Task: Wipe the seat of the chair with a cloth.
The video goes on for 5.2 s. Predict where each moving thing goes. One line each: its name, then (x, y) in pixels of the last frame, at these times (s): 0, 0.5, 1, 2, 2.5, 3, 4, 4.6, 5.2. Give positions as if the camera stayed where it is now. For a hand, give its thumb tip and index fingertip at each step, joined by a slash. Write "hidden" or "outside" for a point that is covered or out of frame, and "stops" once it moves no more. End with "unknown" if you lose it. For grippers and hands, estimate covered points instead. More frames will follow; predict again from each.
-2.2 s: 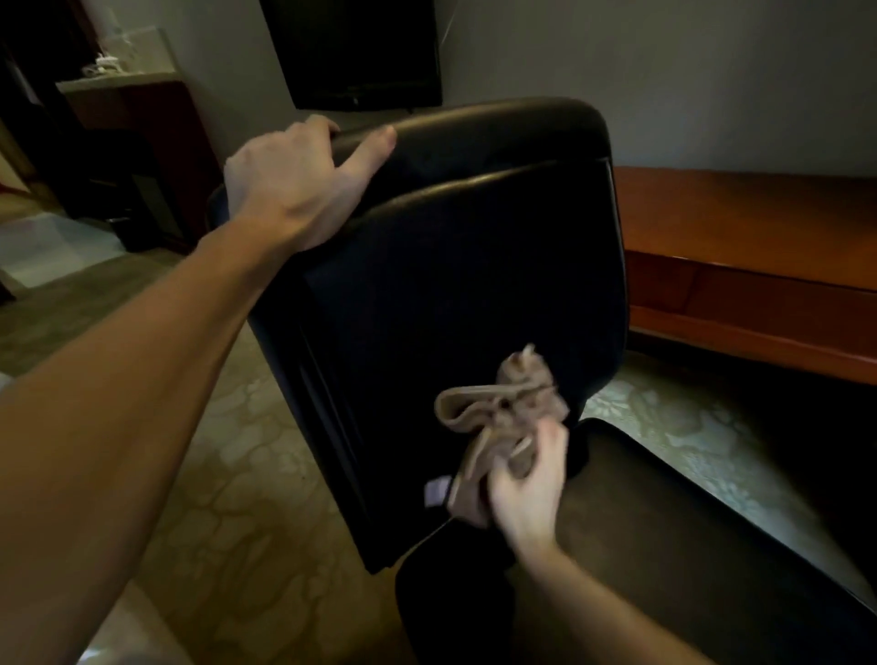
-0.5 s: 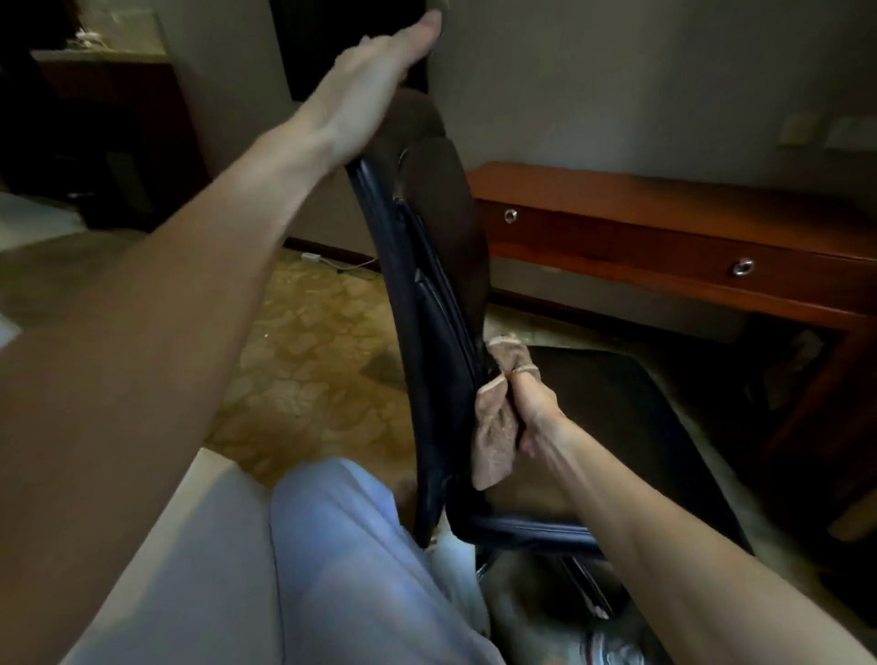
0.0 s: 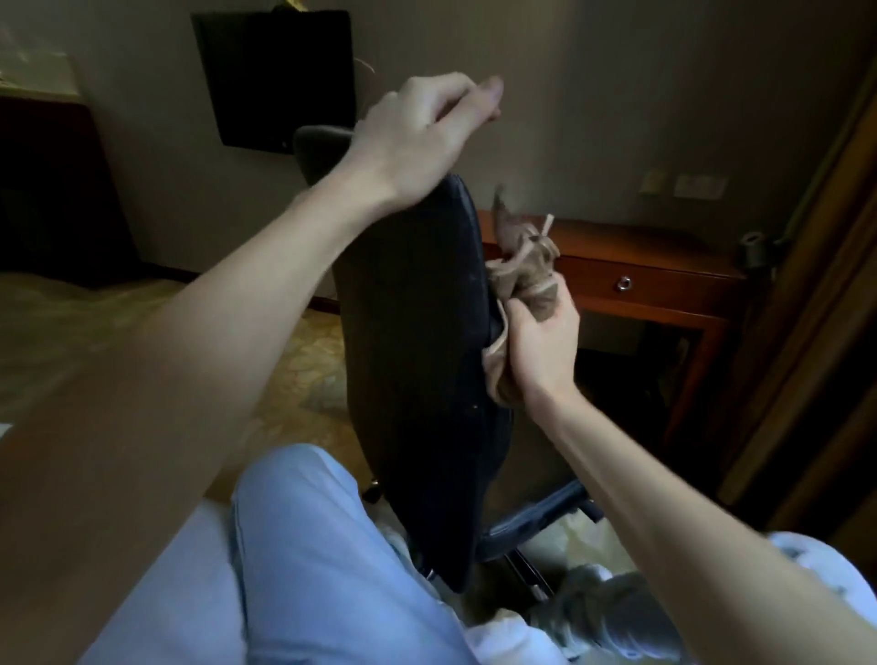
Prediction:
black swivel office chair: (425, 377) (445, 378) (466, 329) (437, 297) (440, 279) (447, 286) (456, 282) (475, 305) (427, 322)
brown cleaning cloth: (518, 288) (519, 454) (589, 259) (527, 226) (466, 328) (452, 380) (423, 366) (385, 243) (355, 216)
left hand: (492, 80)/(495, 117) (475, 78)/(474, 161) (582, 96)/(536, 144) (362, 149)/(349, 119) (313, 158)/(297, 122) (313, 160)/(295, 139) (293, 191)/(314, 180) (253, 224)/(345, 248) (279, 207)/(350, 256)
right hand: (512, 302)/(517, 274) (519, 441)/(531, 422) (599, 261)/(614, 230) (515, 265)/(515, 234) (471, 338)/(462, 324) (441, 401)/(435, 397) (409, 384)/(400, 377) (374, 263)/(358, 232) (367, 241)/(357, 195)

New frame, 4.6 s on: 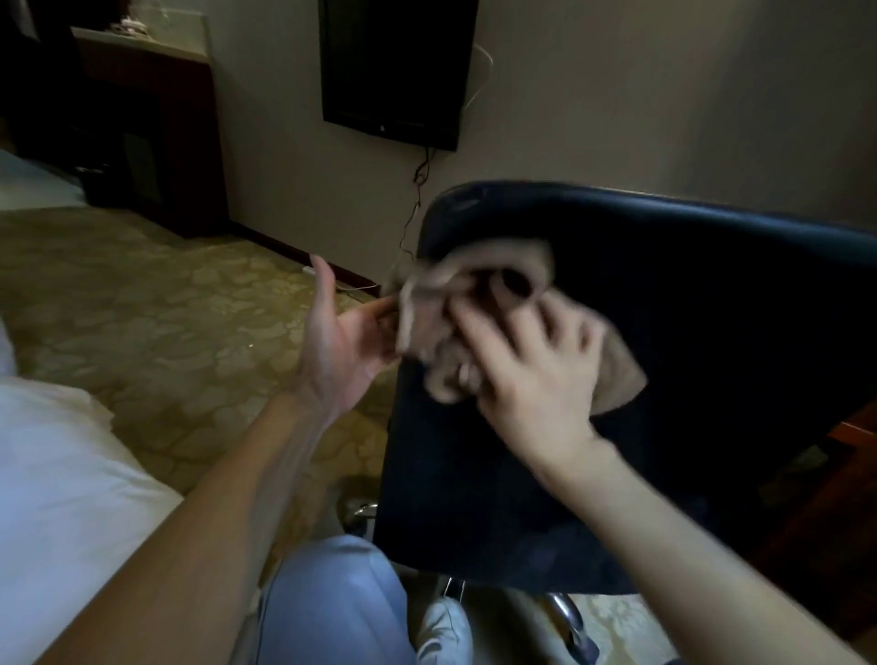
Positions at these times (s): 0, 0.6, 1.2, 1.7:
black swivel office chair: (610, 425) (537, 440) (579, 397) (562, 371)
brown cleaning cloth: (500, 315) (474, 285) (459, 477) (462, 428)
left hand: (331, 258)/(439, 298) (368, 241)/(444, 313) (373, 263)/(462, 318) (353, 326)/(433, 377)
right hand: (478, 337)/(467, 295) (481, 321)/(485, 258) (435, 505)/(430, 496) (448, 448)/(433, 435)

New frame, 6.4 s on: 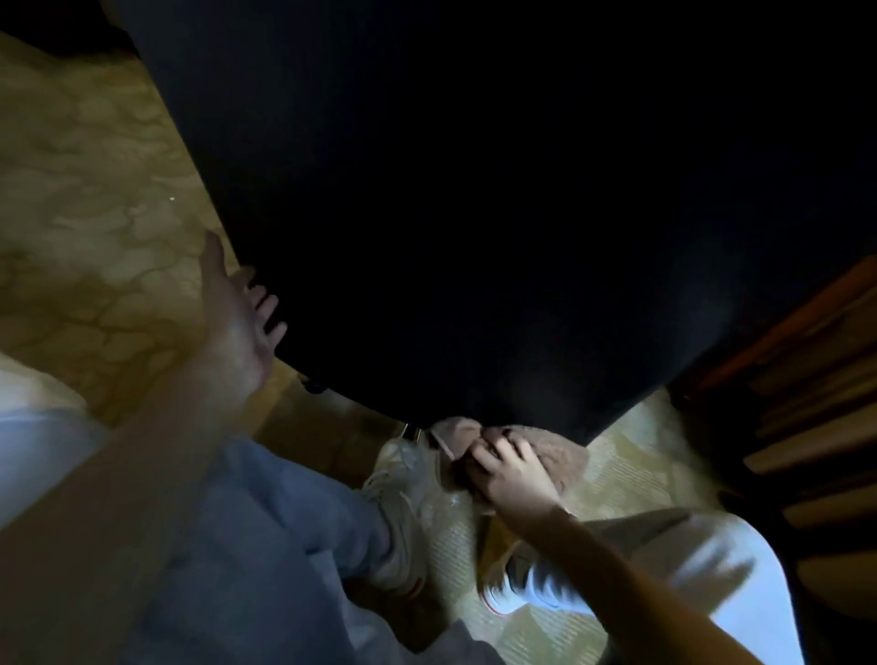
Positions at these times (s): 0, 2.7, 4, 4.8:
black swivel office chair: (493, 219) hidden (537, 212) (505, 162)
brown cleaning cloth: (510, 452) hidden (583, 435) (536, 381)

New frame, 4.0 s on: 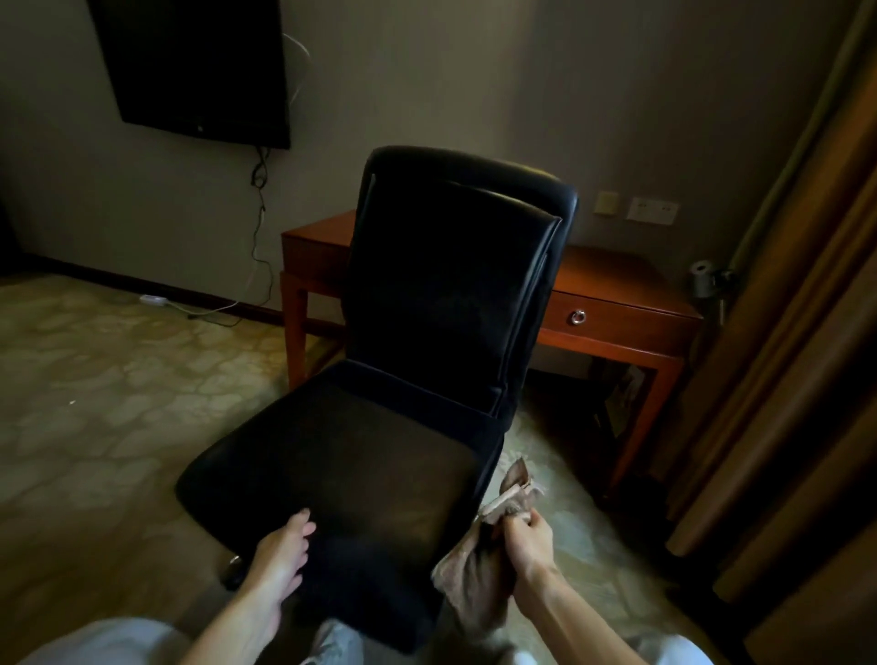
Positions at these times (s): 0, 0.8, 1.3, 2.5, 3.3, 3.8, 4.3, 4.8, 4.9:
black swivel office chair: (411, 377) (387, 341) (384, 343) (226, 195) (342, 200) (376, 200) (368, 177) (357, 181) (354, 184)
brown cleaning cloth: (486, 555) (443, 515) (412, 445) (366, 208) (432, 224) (457, 192) (467, 120) (449, 126) (444, 128)
left hand: (305, 512)/(314, 528) (223, 482)/(204, 504) (231, 499)/(213, 541) (90, 144)/(197, 115) (236, 166)/(309, 204) (367, 176)/(378, 211) (322, 101)/(325, 145) (312, 111)/(311, 138) (318, 112)/(313, 140)
right hand: (511, 527)/(497, 511) (460, 489)/(456, 473) (422, 434)/(415, 419) (369, 193)/(355, 198) (432, 205)/(422, 213) (463, 192)/(443, 180) (465, 179)/(473, 112) (445, 164)/(455, 119) (442, 159)/(454, 122)

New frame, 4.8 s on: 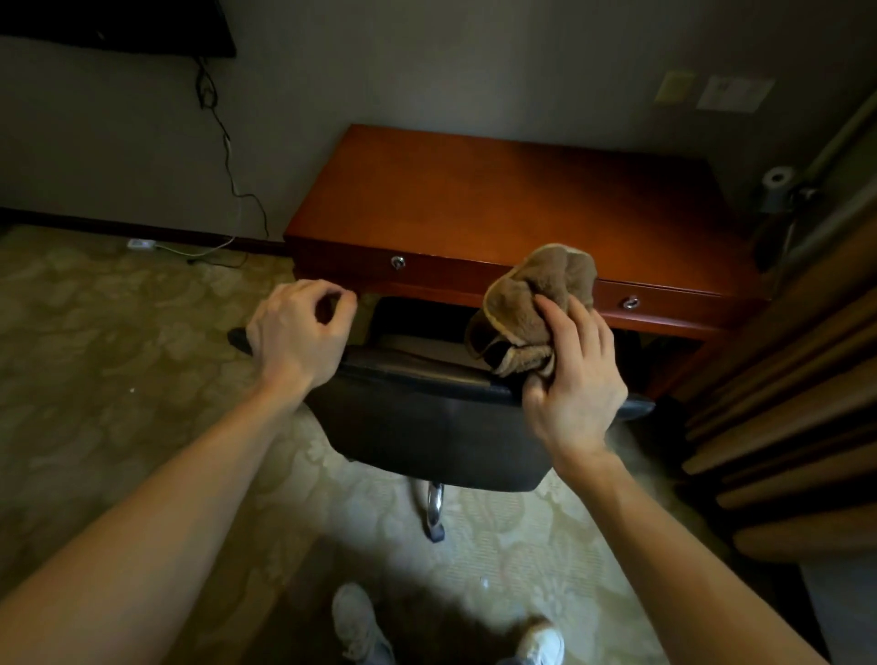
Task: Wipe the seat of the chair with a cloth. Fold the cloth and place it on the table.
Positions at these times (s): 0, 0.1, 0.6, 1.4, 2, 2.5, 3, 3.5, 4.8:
black swivel office chair: (436, 414) (429, 399) (412, 317) (381, 274) (342, 218) stops
brown cleaning cloth: (534, 304) (523, 287) (487, 210) (446, 171) (402, 158) (215, 88) (173, 81) (196, 73) (346, 39)
left hand: (347, 287)/(344, 290) (349, 271)/(343, 277) (349, 200)/(341, 216) (331, 152)/(329, 169) (318, 153)/(326, 167) (202, 92)/(212, 92) (164, 66)/(168, 58) (186, 41)/(191, 34) outside
right hand: (535, 369)/(543, 298) (527, 345)/(536, 278) (497, 248)/(502, 196) (454, 197)/(462, 153) (415, 163)/(425, 131) (232, 80)/(224, 75) (180, 58)/(189, 69) (205, 63)/(215, 78) (320, 113)/(326, 120)

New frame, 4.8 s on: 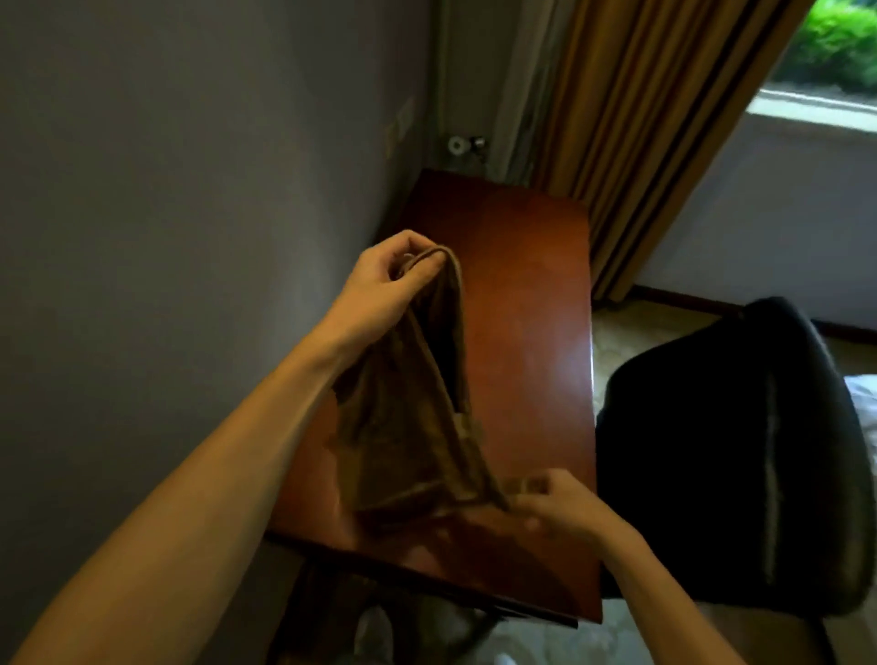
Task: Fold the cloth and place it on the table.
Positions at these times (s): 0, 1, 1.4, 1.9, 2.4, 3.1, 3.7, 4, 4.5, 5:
brown cleaning cloth: (408, 411) (417, 347) (449, 345) (471, 365) (467, 333) (422, 341) (470, 251) (466, 280) (434, 442) (438, 440)
left hand: (439, 257)/(444, 264) (453, 211)/(467, 228) (501, 209)/(506, 228) (456, 227)/(471, 242) (366, 199)/(379, 207) (359, 192)/(365, 184) (382, 126)/(384, 126) (372, 228)/(382, 225) (330, 501)/(333, 493) (362, 398)/(354, 405)
right hand: (503, 507)/(505, 499) (464, 418)/(451, 481) (412, 425)/(408, 425) (538, 420)/(537, 419) (605, 283)/(626, 252) (546, 350)/(552, 304) (610, 203)/(616, 173) (590, 280)/(581, 256) (498, 539)/(505, 534) (519, 447)/(520, 449)

